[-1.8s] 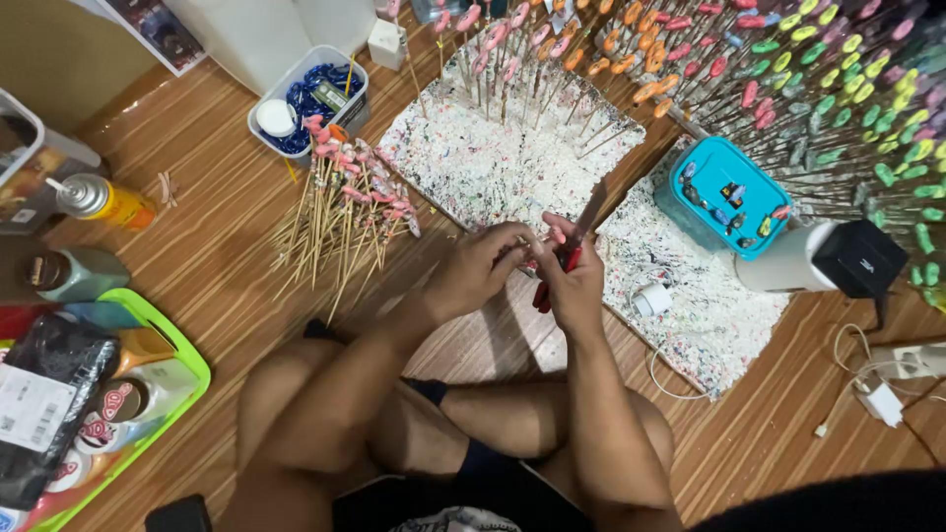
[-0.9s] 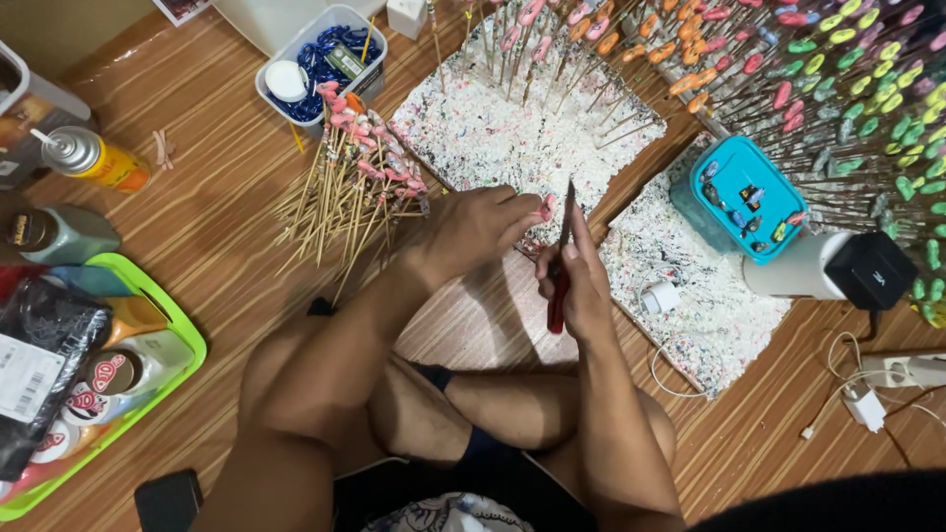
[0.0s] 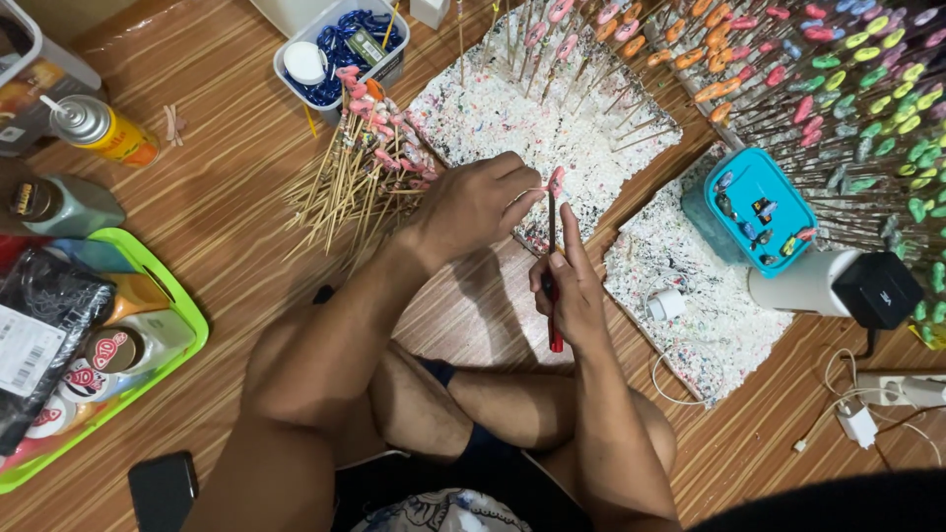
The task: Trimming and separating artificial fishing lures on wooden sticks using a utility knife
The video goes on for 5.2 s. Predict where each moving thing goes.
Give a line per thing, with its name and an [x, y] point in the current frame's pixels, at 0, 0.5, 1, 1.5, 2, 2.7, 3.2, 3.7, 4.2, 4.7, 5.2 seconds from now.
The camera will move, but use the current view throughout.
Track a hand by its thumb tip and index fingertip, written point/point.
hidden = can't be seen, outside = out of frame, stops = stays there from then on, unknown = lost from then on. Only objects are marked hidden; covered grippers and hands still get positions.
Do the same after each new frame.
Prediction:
red utility knife: [554, 270] [553, 272] [560, 270] [564, 265] [554, 262] [547, 262] [552, 273] [577, 257] [582, 256] stops
wooden stick with pink lure: [513, 201] [512, 201] [521, 210] [518, 224] [510, 221] [503, 207] [503, 216] [523, 229] [523, 236] stops
left hand: [532, 195]/[536, 185] [533, 193]/[531, 193] [540, 208]/[537, 215] [540, 232]/[538, 233] [534, 212]/[536, 214] [524, 200]/[511, 204] [526, 215]/[524, 214] [549, 249]/[570, 235] [543, 253]/[561, 239] [552, 257]/[551, 250] [548, 255]/[550, 252]
right hand: [560, 257]/[569, 206] [557, 255]/[569, 204] [569, 251]/[583, 199] [573, 241]/[589, 193] [564, 240]/[580, 194] [558, 243]/[573, 197] [562, 251]/[564, 208] [573, 246]/[566, 225] stops

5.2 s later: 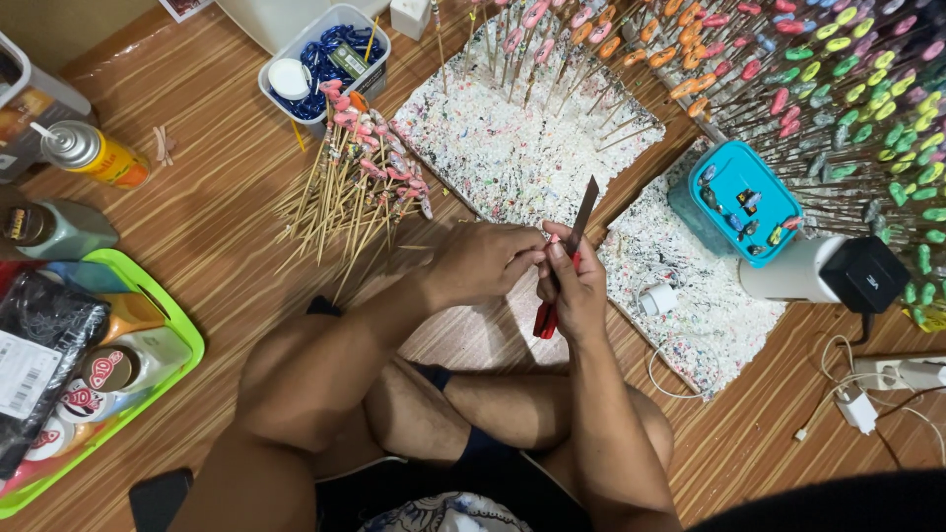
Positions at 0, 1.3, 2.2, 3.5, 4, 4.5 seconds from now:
red utility knife: [569, 257] [582, 254] [580, 255] [540, 273] stops
wooden stick with pink lure: [507, 245] [513, 254] [507, 248] [492, 215] [492, 231] [487, 236]
left hand: [532, 259]/[534, 255] [539, 260]/[539, 250] [532, 248]/[532, 242] [513, 217]/[497, 219] [511, 228]/[509, 222] [505, 233]/[512, 220]

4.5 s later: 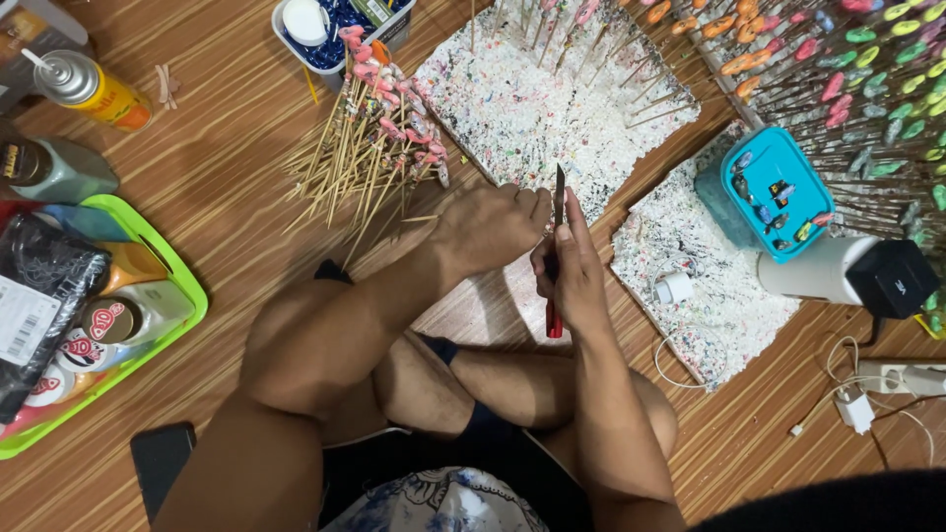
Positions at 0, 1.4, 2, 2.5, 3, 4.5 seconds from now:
red utility knife: [556, 251] [604, 236] [596, 231] [590, 193] [588, 180] [619, 193]
wooden stick with pink lure: [506, 213] [503, 211] [347, 106] hidden hidden hidden
wooden stick with white lure: hidden hidden hidden outside outside [511, 177]
left hand: [524, 211]/[534, 198] [509, 217]/[516, 218] [353, 124]/[339, 81] [502, 113]/[488, 88] [507, 50]/[473, 30] [522, 200]/[542, 168]
right hand: [570, 230]/[571, 190] [591, 214]/[588, 204] [571, 234]/[586, 196] [573, 204]/[598, 167] [575, 191]/[586, 165] [600, 178]/[611, 170]

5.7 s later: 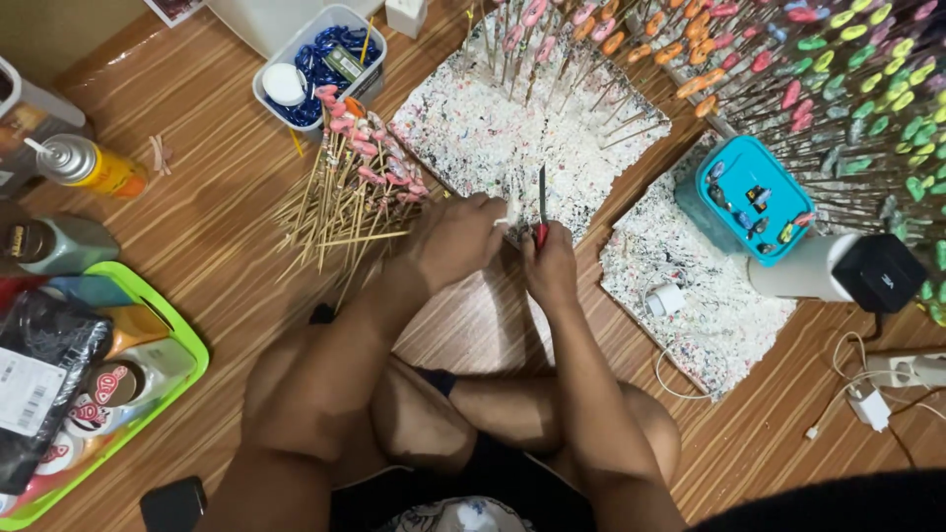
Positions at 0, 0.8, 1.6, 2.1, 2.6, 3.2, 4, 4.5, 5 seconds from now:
red utility knife: [541, 233] [514, 269] [558, 241] [545, 252] [526, 275] [553, 262] [535, 295] [534, 297] [546, 289]
wooden stick with white lure: [451, 228] [448, 222] [440, 215] [436, 218] [434, 219] [434, 223] [450, 224] [449, 226] [452, 248]
speckled foam board holding pink and orange lures: [529, 130] [524, 155] [524, 163] [523, 170] [520, 194] stops
left hand: [500, 233]/[497, 220] [493, 218]/[492, 210] [492, 211]/[490, 201] [490, 215]/[488, 206] [489, 211]/[488, 204] [496, 222]/[498, 212] [508, 221]/[509, 213] [508, 221]/[503, 219] [525, 247]/[515, 251]
right hand: [523, 239]/[538, 235] [492, 270]/[505, 271] [539, 257]/[558, 252] [529, 270]/[546, 267] [514, 293]/[527, 289] [566, 248]/[556, 212] [543, 281]/[556, 227] [541, 279]/[553, 227] [555, 266]/[571, 218]

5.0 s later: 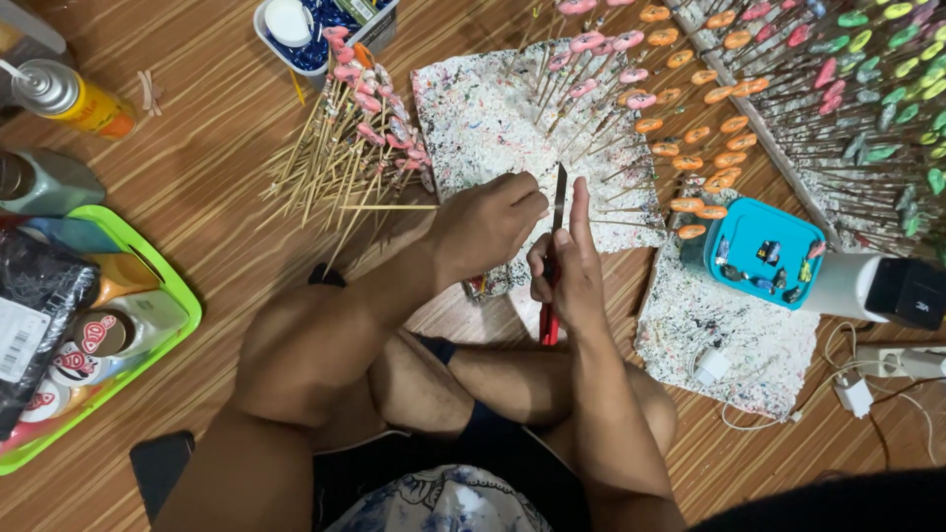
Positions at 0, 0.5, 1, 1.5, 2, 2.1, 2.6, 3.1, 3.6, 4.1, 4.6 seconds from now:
red utility knife: [554, 256] [553, 251] [539, 256] [537, 257] [541, 257] [542, 257] [555, 261] [582, 245] stops
wooden stick with white lure: [461, 207] [461, 209] [445, 199] [438, 199] [441, 210] [444, 212] [452, 207] [491, 231] [491, 229] [492, 230] [522, 223]
left hand: [537, 210]/[525, 214] [535, 212]/[526, 222] [520, 191]/[514, 196] [515, 185]/[492, 195] [512, 189]/[494, 208] [515, 185]/[497, 208] [517, 195]/[527, 182] [542, 248]/[549, 238] [545, 242]/[551, 240] [543, 242]/[548, 239] [554, 222]/[562, 216]
right hand: [566, 232]/[586, 182] [566, 227]/[589, 182] [550, 236]/[574, 186] [546, 240]/[568, 188] [547, 242]/[568, 188] [547, 244]/[568, 190] [555, 249]/[565, 195] [564, 234]/[566, 209] [565, 234]/[559, 209] [570, 230]/[564, 205] [563, 224]/[566, 205]

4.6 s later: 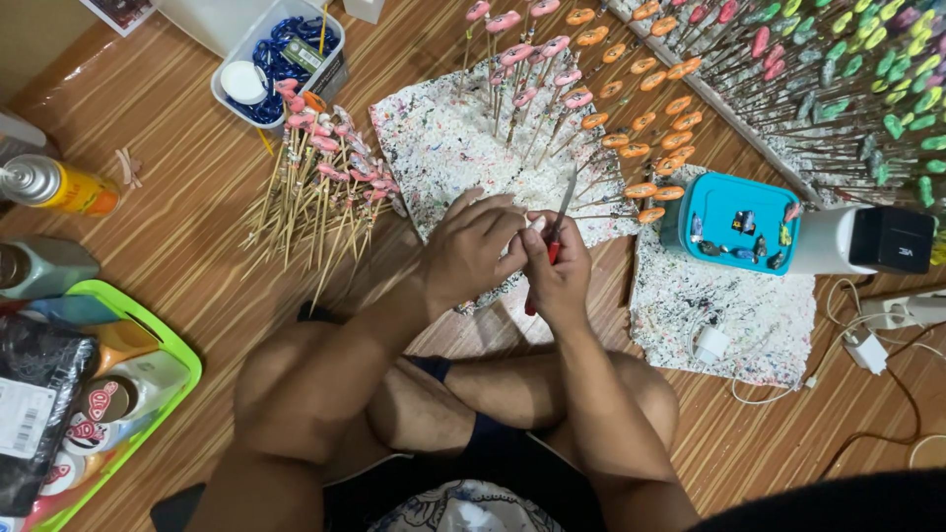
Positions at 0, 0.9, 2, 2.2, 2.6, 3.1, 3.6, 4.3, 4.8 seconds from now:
red utility knife: [553, 245] [552, 245] [571, 243] [570, 243] [565, 246] [540, 262] [516, 265] [556, 244] [562, 234]
wooden stick with white lure: [488, 236] [466, 229] [485, 250] [471, 247] [451, 245] [429, 227] [411, 219] [445, 237] [419, 228]
left hand: [518, 231]/[523, 224] [515, 246]/[508, 239] [527, 249]/[528, 243] [526, 249]/[524, 241] [509, 233]/[512, 230] [494, 213]/[482, 217] [477, 204]/[468, 205] [510, 236]/[522, 217] [479, 225]/[478, 206]
right hand: [528, 231]/[529, 213] [541, 234]/[537, 208] [550, 240]/[550, 227] [549, 243]/[547, 231] [540, 229]/[548, 213] [553, 246]/[546, 193] [522, 248]/[519, 199] [549, 229]/[538, 216] [558, 220]/[545, 200]

